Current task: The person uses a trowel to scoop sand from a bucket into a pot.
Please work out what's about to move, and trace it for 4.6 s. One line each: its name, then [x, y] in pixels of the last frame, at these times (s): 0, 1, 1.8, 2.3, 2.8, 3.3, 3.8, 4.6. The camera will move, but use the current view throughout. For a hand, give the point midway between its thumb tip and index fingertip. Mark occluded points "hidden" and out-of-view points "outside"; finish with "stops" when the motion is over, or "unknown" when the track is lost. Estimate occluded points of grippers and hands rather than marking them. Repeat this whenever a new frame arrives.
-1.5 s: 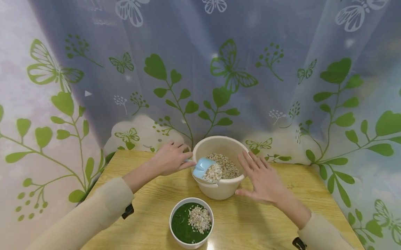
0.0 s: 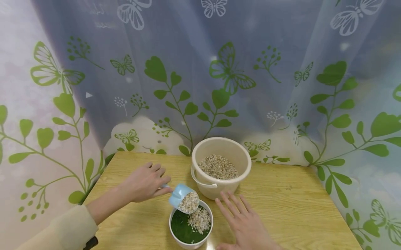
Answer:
light blue plastic trowel: [179, 195] [175, 200] [175, 204] [178, 207] [182, 211] [182, 210] [179, 208] [178, 204]
left hand: [169, 184] [166, 188] [167, 190] [171, 193] [174, 196] [175, 196] [172, 193] [171, 187]
right hand: [215, 217] [205, 214] stops

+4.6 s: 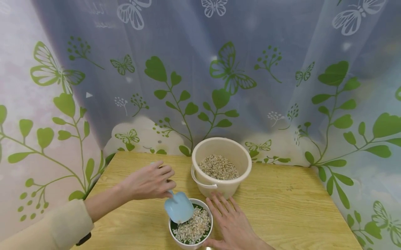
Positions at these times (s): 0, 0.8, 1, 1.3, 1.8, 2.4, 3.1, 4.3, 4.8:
light blue plastic trowel: [177, 204] [178, 199] [179, 197] [184, 190] [190, 176] [201, 163] [207, 159] [212, 157] [212, 156]
left hand: [171, 187] [168, 184] [169, 181] [171, 175] [178, 164] [190, 153] [197, 149] [205, 147] [206, 147]
right hand: [205, 214] [209, 214] [212, 216] [218, 207] [226, 181] [230, 165] [234, 157] stops

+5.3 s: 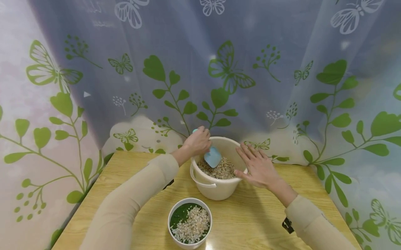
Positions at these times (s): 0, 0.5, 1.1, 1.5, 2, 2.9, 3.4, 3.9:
light blue plastic trowel: [211, 156] [210, 154] [212, 154] [213, 158] [215, 161] [216, 166] [220, 168] [221, 167]
left hand: [207, 146] [208, 143] [211, 143] [212, 146] [213, 152] [214, 158] [217, 159] [219, 159]

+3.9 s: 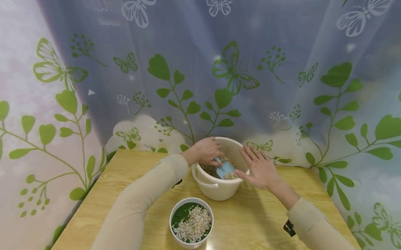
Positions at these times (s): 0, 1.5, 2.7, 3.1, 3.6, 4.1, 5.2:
light blue plastic trowel: [224, 167] [217, 161] [211, 159] [206, 160] [202, 165] [196, 177] [178, 194]
left hand: [221, 160] [212, 152] [205, 151] [199, 152] [196, 156] [187, 167] [169, 183]

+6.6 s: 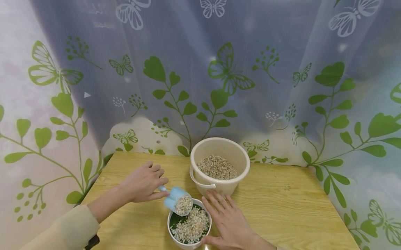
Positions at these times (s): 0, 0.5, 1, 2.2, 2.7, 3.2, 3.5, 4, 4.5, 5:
light blue plastic trowel: [174, 197] [176, 196] [171, 198] [164, 199] [164, 198] [165, 198] [168, 197] [174, 192] [189, 186] [197, 175]
left hand: [168, 186] [169, 185] [165, 185] [157, 185] [157, 184] [158, 184] [161, 183] [166, 178] [178, 173] [187, 162]

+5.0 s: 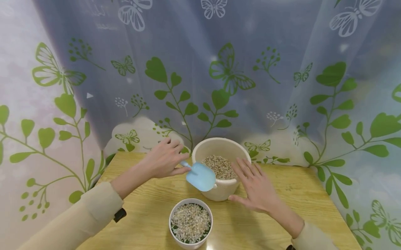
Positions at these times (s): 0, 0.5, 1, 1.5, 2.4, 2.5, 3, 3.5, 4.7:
light blue plastic trowel: [199, 175] [203, 162] [204, 155] [208, 156] [209, 154] [209, 154] [209, 152] [210, 152] [213, 156]
left hand: [189, 162] [194, 151] [196, 145] [201, 146] [204, 146] [204, 146] [206, 140] [207, 140] [209, 144]
right hand: [229, 176] [230, 164] [235, 161] stops

